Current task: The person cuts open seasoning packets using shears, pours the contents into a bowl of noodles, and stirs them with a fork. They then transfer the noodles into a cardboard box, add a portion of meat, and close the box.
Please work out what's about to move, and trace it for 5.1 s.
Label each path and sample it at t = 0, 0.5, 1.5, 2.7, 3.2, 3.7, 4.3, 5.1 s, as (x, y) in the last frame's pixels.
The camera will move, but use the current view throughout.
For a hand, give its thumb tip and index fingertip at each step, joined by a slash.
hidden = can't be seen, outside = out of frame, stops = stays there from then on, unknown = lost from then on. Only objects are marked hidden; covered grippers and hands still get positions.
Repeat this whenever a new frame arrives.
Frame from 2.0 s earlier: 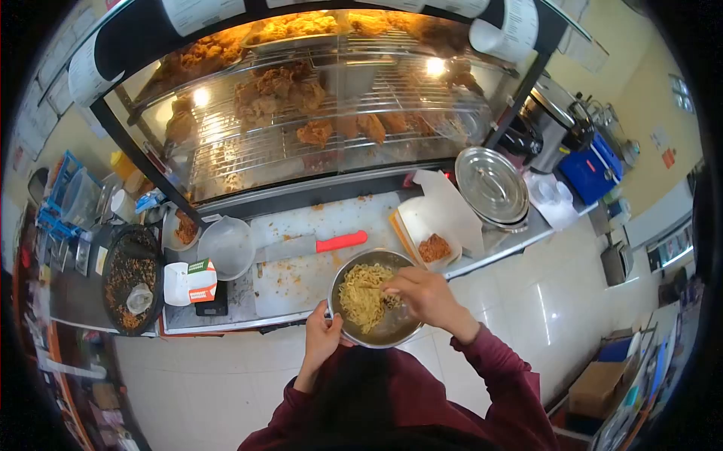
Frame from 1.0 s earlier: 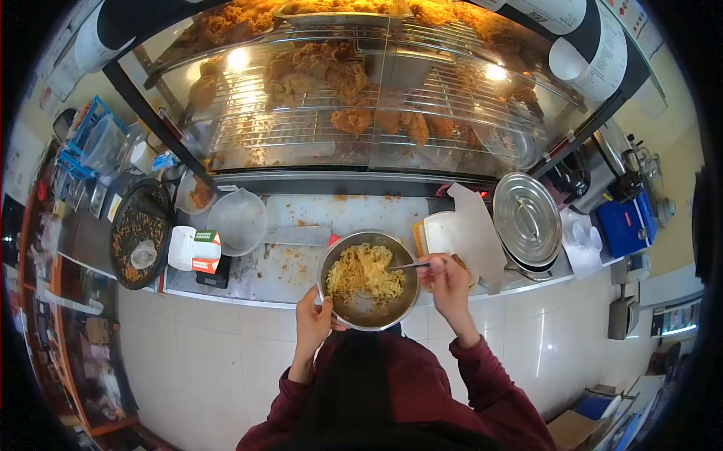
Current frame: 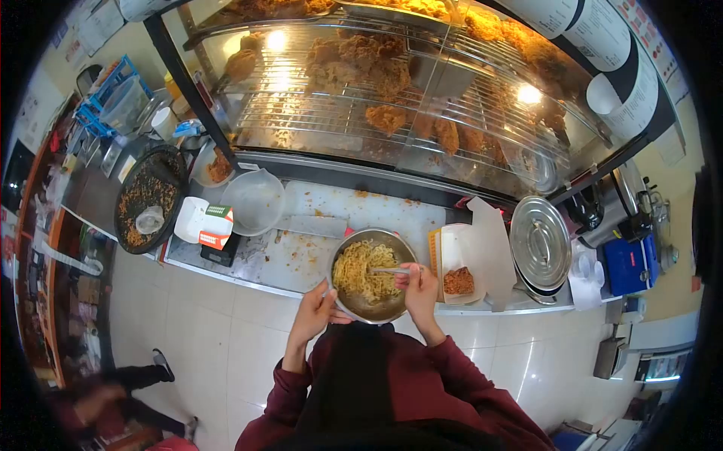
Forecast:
metal fork: (387, 271) (418, 266) (410, 271) (406, 266) (437, 261) (416, 277) (428, 275) (392, 255)
cooked yellow noodles: (365, 272) (371, 277) (364, 277) (377, 271) (381, 266) (369, 271) (373, 273) (365, 286)
left hand: (333, 290)/(340, 275) (327, 293)/(332, 277) (333, 285)/(339, 269) (341, 277)/(346, 258) (331, 277)/(336, 260) (331, 280)/(334, 260) (329, 281)/(333, 261) (320, 264)/(327, 249)
right hand: (414, 265)/(403, 268) (446, 264)/(433, 265) (443, 264)/(430, 268) (434, 255)/(421, 261) (470, 257)/(455, 259) (436, 277)/(434, 276) (459, 274)/(444, 276) (406, 235)/(402, 245)

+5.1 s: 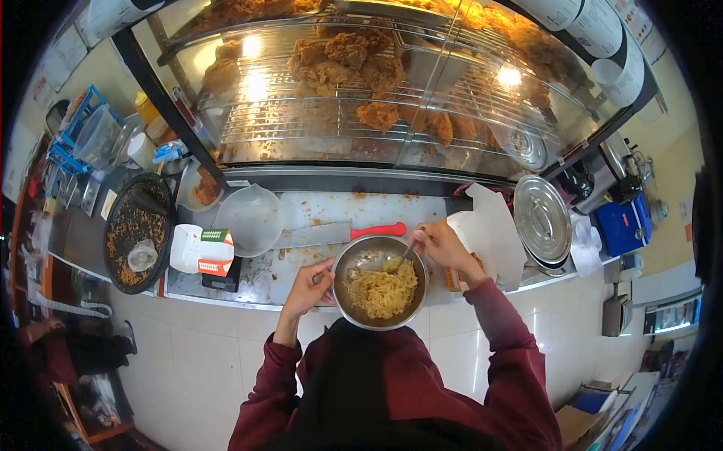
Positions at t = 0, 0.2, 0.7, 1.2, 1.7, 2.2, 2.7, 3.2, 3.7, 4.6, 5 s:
stainless steel bowl: (380, 283) (379, 277) (393, 273) (384, 277) (387, 278) (390, 272) (382, 277) (379, 273) (392, 268) (386, 274) (393, 278)
metal fork: (406, 254) (430, 256) (416, 284) (424, 275) (415, 275) (436, 269) (391, 262) (431, 250) (422, 269) (418, 297) (416, 287)
cooked yellow noodles: (383, 290) (388, 286) (380, 284) (379, 278) (382, 279) (386, 273) (377, 283) (376, 277) (380, 278) (381, 275) (383, 273)
left hand: (334, 275)/(338, 258) (334, 269)/(336, 254) (348, 269)/(348, 253) (335, 282)/(336, 268) (343, 285)/(341, 265) (345, 275)/(342, 258) (338, 277)/(340, 258) (336, 275)/(335, 254) (350, 271)/(349, 250) (345, 289)/(340, 265) (357, 301)/(347, 278)
right hand: (417, 232)/(414, 242) (448, 241)/(442, 249) (446, 273)/(432, 277) (453, 269)/(443, 271) (441, 277)/(433, 277) (467, 263)/(450, 266) (398, 262)/(387, 261) (453, 239)/(448, 244) (447, 258)/(433, 263) (445, 286)/(439, 291) (443, 286)/(431, 287)

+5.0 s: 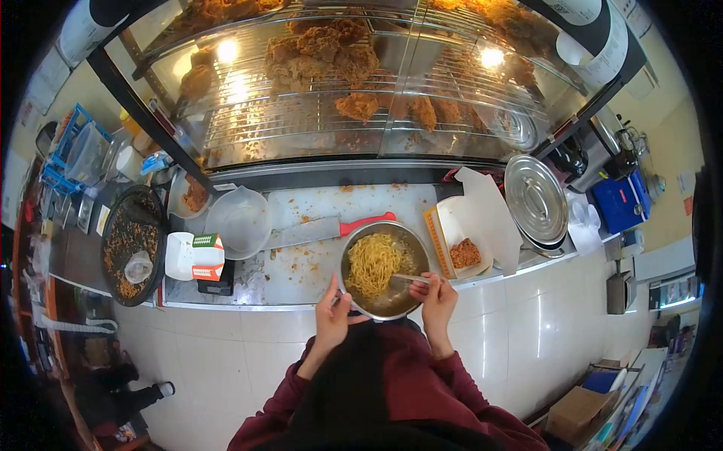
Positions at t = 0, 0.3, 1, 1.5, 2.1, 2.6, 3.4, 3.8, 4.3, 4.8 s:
metal fork: (409, 277) (413, 269) (411, 267) (426, 258) (415, 269) (418, 253) (397, 272) (408, 252) (397, 269) (396, 264)
left hand: (349, 296)/(337, 273) (346, 297)/(336, 274) (358, 297)/(347, 270) (335, 290)/(330, 267) (334, 286)/(330, 264) (332, 281)/(329, 258) (338, 283)/(336, 260) (328, 282)/(325, 261) (327, 282)/(325, 261) (344, 280)/(339, 257)
right hand: (436, 275)/(424, 276) (441, 266)/(428, 268) (438, 260)/(424, 263) (456, 252)/(441, 254) (440, 263)/(430, 267) (450, 243)/(435, 247) (427, 261)/(415, 266) (438, 242)/(423, 247) (418, 272)/(413, 270) (424, 250)/(411, 255)

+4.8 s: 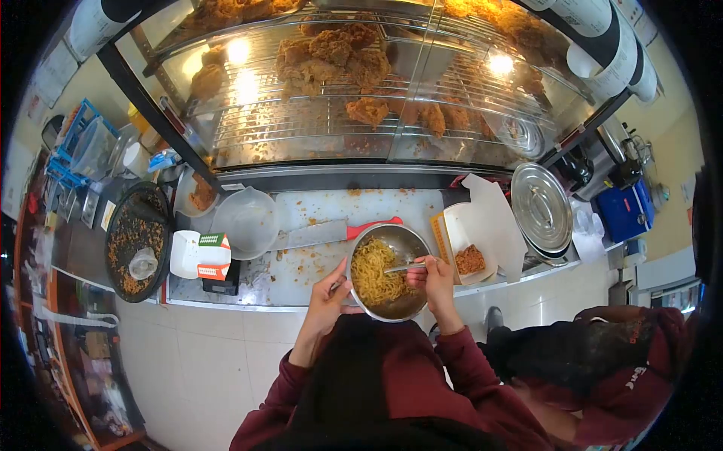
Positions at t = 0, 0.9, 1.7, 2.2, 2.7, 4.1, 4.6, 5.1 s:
stainless steel bowl: (391, 272) (376, 272) (371, 273) (376, 273) (369, 272) (366, 269) stops
metal fork: (402, 268) (409, 266) (406, 252) (394, 262) (423, 246) (402, 248) (414, 259) (391, 273)
cooked yellow noodles: (376, 273) (371, 270) (358, 265) (365, 268) (363, 265) (359, 268) stops
left hand: (350, 284)/(346, 260) (331, 280)/(330, 263) (319, 280)/(322, 269) (340, 293)/(333, 269) (321, 289)/(321, 273) (330, 292)/(318, 272) (327, 298)/(315, 277) (326, 298)/(314, 277)
right hand: (430, 255)/(417, 260) (435, 264)/(430, 264) (440, 244)/(428, 247) (419, 248)/(408, 254) (459, 236)/(442, 239) (430, 236)/(416, 241) (444, 261)/(436, 256) (419, 274)/(416, 272)

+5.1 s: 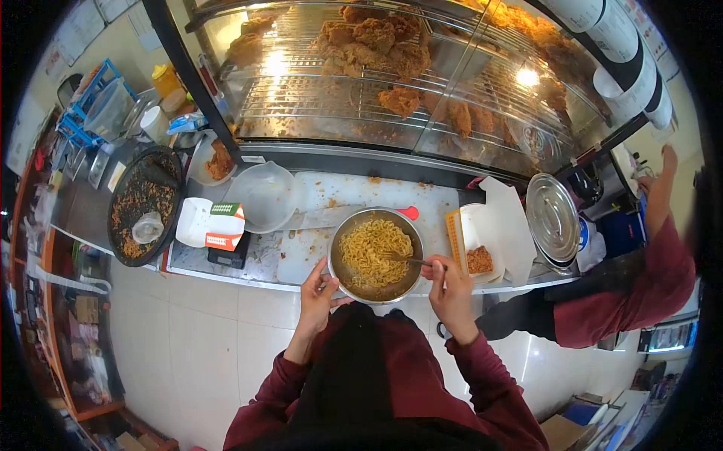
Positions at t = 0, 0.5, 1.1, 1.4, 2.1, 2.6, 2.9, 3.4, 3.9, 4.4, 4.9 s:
metal fork: (410, 259) (422, 249) (412, 248) (441, 226) (409, 260) (406, 252) (425, 238) (439, 244) (402, 252) (439, 234) (422, 225)
left hand: (338, 280)/(327, 257) (337, 280)/(326, 258) (342, 279)/(330, 256) (338, 279)/(328, 255) (337, 277)/(327, 254) (356, 278)/(344, 252) (339, 276)/(328, 254) (337, 274)/(328, 251) (355, 276)/(345, 251) (335, 276)/(329, 253) (332, 274)/(328, 254)
right hand: (437, 262)/(434, 260) (441, 253)/(439, 250) (451, 243)/(437, 245) (496, 223)/(477, 222) (434, 259)/(432, 256) (438, 250)/(425, 251) (465, 235)/(448, 235) (462, 249)/(457, 248) (434, 247)/(420, 249) (482, 232)/(463, 232) (444, 220)/(436, 221)

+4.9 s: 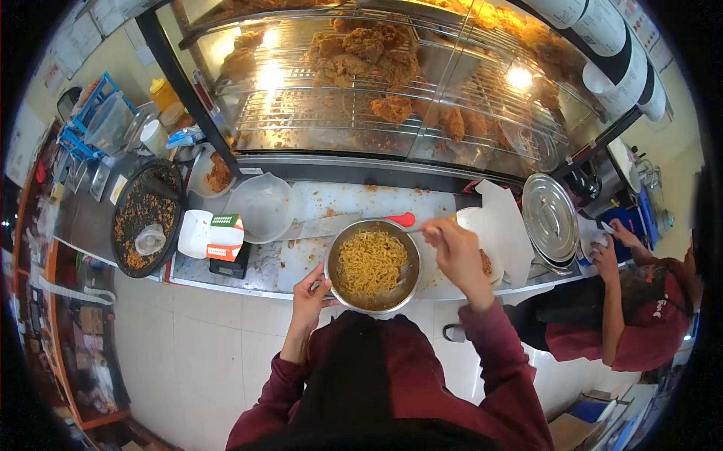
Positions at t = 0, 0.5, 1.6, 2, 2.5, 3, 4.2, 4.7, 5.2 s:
stainless steel bowl: (373, 265) (376, 261) (379, 259) (389, 252) (385, 258) (385, 259) (401, 257) stops
metal fork: (416, 231) (406, 232) (412, 257) (406, 248) (430, 232) (444, 231) (484, 224) (563, 167) (658, 140)
cooked yellow noodles: (372, 263) (370, 265) (378, 255) (376, 258) (380, 253) (385, 247) (413, 247) (485, 182) (578, 127)
left hand: (330, 282)/(326, 262) (332, 270)/(328, 252) (336, 270)/(332, 252) (349, 256)/(348, 238) (338, 258)/(339, 247) (342, 276)/(341, 264) (348, 267)/(355, 269) (357, 269)/(360, 269) (357, 266)/(360, 269)
right hand: (437, 226)/(430, 227) (428, 220)/(421, 224) (428, 258)/(427, 254) (427, 232)/(416, 240) (461, 215)/(446, 222) (480, 217)/(461, 222) (519, 218)/(505, 219) (595, 184)/(584, 174) (670, 174)/(665, 157)

